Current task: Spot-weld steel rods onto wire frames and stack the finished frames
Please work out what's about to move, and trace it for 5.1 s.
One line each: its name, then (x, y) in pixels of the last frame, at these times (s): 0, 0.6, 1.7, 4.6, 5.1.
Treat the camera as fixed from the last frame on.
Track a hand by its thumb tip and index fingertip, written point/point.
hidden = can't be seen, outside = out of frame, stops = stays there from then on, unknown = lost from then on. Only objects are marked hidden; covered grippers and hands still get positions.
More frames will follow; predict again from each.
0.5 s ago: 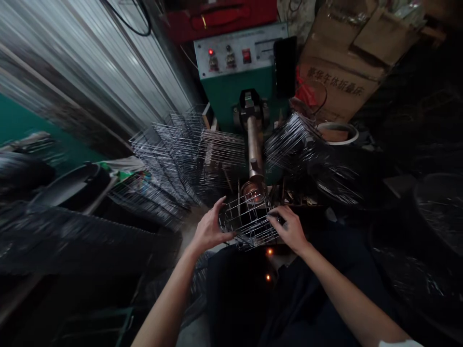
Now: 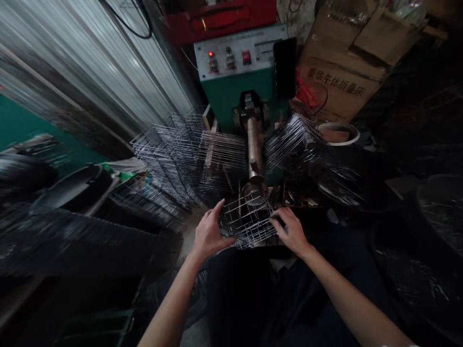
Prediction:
wire grid welding jig: (248, 223) (249, 226) (251, 221) (248, 202) (248, 202)
welded wire frame: (247, 225) (248, 227) (250, 223) (247, 203) (247, 203)
left hand: (233, 234)/(223, 200) (241, 246)/(237, 233) (235, 229)/(224, 196) (237, 230)/(220, 202) (242, 225)/(233, 203)
right hand: (271, 219)/(271, 222) (279, 232)/(275, 232) (273, 219)/(272, 221) unknown

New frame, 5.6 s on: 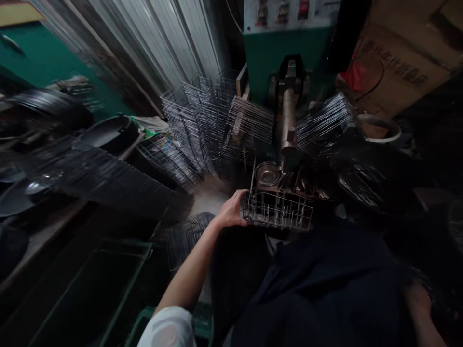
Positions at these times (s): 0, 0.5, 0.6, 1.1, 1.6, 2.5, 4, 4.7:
wire grid welding jig: (279, 209) (289, 210) (291, 213) (289, 204) (289, 195) (282, 185) (280, 169) (294, 170)
welded wire frame: (278, 210) (287, 210) (289, 213) (288, 205) (289, 196) (282, 187) (280, 170) (282, 171)
left hand: (249, 224)/(251, 192) (278, 219)/(282, 180) (281, 220)/(283, 180) (281, 212)/(276, 180) (281, 205)/(275, 173) (282, 187)/(271, 155) (268, 151)/(269, 150) (288, 191)/(267, 176)
right hand: (397, 269)/(412, 282) (328, 229)/(318, 221) (302, 224)/(295, 221) (291, 213)/(282, 206) (294, 205)/(284, 198) (290, 184)/(291, 183) (294, 150)/(294, 151) (311, 150)/(317, 156)

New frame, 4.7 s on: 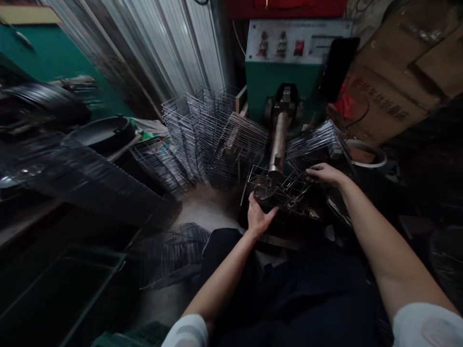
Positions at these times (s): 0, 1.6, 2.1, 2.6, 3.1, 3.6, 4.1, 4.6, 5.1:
wire grid welding jig: (282, 189) (273, 212) (281, 239) (289, 264) (277, 267) (274, 268) (274, 268) (274, 268) (286, 287)
welded wire frame: (271, 188) (98, 247) (160, 264) (173, 257) hidden hidden hidden hidden hidden
rectangular wire loop: hidden hidden hidden hidden (236, 150) (237, 151) (221, 219) (243, 277) (242, 296)
rectangular wire loop: hidden hidden hidden hidden hidden (332, 152) (331, 157) (393, 238) (322, 313)
left hand: (276, 208)/(256, 192) (139, 254)/(103, 232) (179, 245)/(165, 245) (179, 233)/(168, 230) (220, 152)/(216, 142) (226, 138)/(224, 137) (216, 223)/(219, 221) (246, 264)/(249, 251) (244, 286)/(251, 271)
right hand: (301, 170)/(307, 175) (292, 207)/(296, 206) unknown

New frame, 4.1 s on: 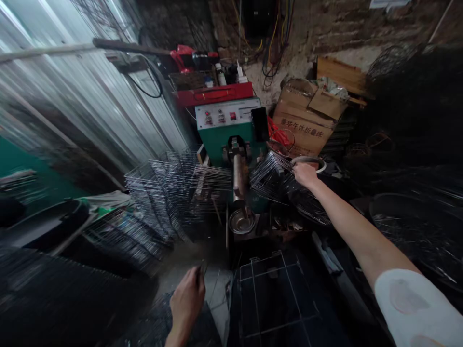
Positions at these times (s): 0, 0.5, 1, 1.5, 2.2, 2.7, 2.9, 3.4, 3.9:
wire grid welding jig: (276, 297) (276, 297) (290, 311) (286, 313) (285, 320) (283, 318) (283, 318) (288, 312) (284, 308)
rectangular wire loop: (206, 265) (240, 317) (242, 336) (242, 322) (245, 330) (219, 334) outside (285, 312) (284, 312)
rectangular wire loop: (281, 175) (316, 217) (316, 311) (316, 312) (316, 317) (318, 305) (310, 295) (293, 310) (287, 311)
left hand: (201, 271)/(204, 270) (239, 300)/(241, 286) (240, 321)/(245, 306) (242, 304)/(242, 282) (246, 317)/(244, 295) (227, 312)/(221, 285) outside/(155, 340) (248, 299)/(239, 271) (244, 303)/(245, 281)
right hand: (294, 171)/(294, 172) (329, 202)/(322, 198) (318, 292)/(309, 274) (319, 298)/(307, 277) (322, 317)/(314, 290) (321, 292)/(314, 275) (317, 286)/(308, 256) (306, 274)/(301, 248) (302, 276)/(296, 257)

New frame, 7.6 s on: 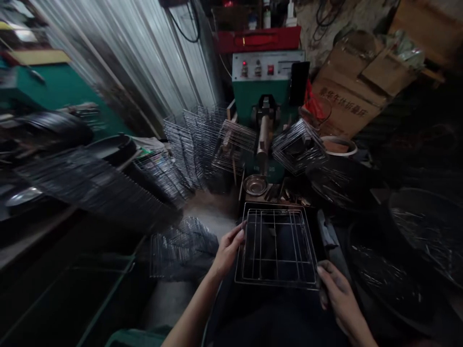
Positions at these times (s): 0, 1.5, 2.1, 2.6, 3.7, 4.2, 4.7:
wire grid welding jig: (276, 246) (276, 247) (277, 247) (279, 247) (291, 226) (296, 224) (290, 218)
rectangular wire loop: (276, 247) (276, 248) (277, 248) (279, 248) (291, 227) (296, 225) (290, 219)
rectangular wire loop: (278, 247) (277, 248) (278, 248) (281, 248) (292, 228) (297, 225) (291, 219)
left hand: (243, 230)/(246, 221) (245, 238)/(245, 227) (246, 246)/(246, 230) (243, 253)/(246, 226) (278, 228)/(291, 198) (282, 229)/(299, 202) (279, 223)/(288, 196)
right hand: (318, 265)/(315, 269) (305, 247)/(302, 236) (308, 253)/(302, 240) (311, 282)/(307, 254) (430, 245)/(429, 243) (412, 234)/(413, 236) (410, 244)/(410, 248)

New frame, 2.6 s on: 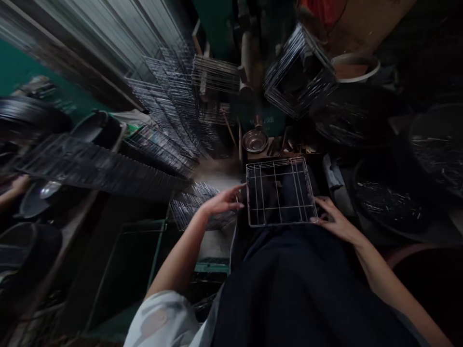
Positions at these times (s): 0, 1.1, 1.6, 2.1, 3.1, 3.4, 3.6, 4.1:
wire grid welding jig: (280, 193) (289, 171) (295, 169) (289, 164) (281, 167) (279, 166) (275, 170) (269, 170)
rectangular wire loop: (280, 194) (289, 172) (295, 169) (289, 164) (281, 167) (279, 166) (275, 170) (269, 171)
rectangular wire loop: (281, 194) (290, 172) (296, 170) (289, 165) (281, 168) (280, 167) (276, 171) (270, 171)
short steel rods: hidden hidden hidden hidden (446, 183) (460, 182) outside (331, 162)
left hand: (245, 202)/(245, 179) (275, 175)/(287, 140) (280, 176)/(298, 144) (277, 171)/(284, 139) (276, 177)/(277, 144) (277, 174)/(277, 142) (279, 173)/(277, 146) (277, 178)/(279, 149)
right hand: (311, 216)/(308, 195) (446, 167)/(445, 165) (426, 160)/(427, 162) (420, 171)/(419, 175) (447, 175)/(448, 177) (454, 172)/(462, 180) (459, 164)/outside (330, 163)/(319, 165)

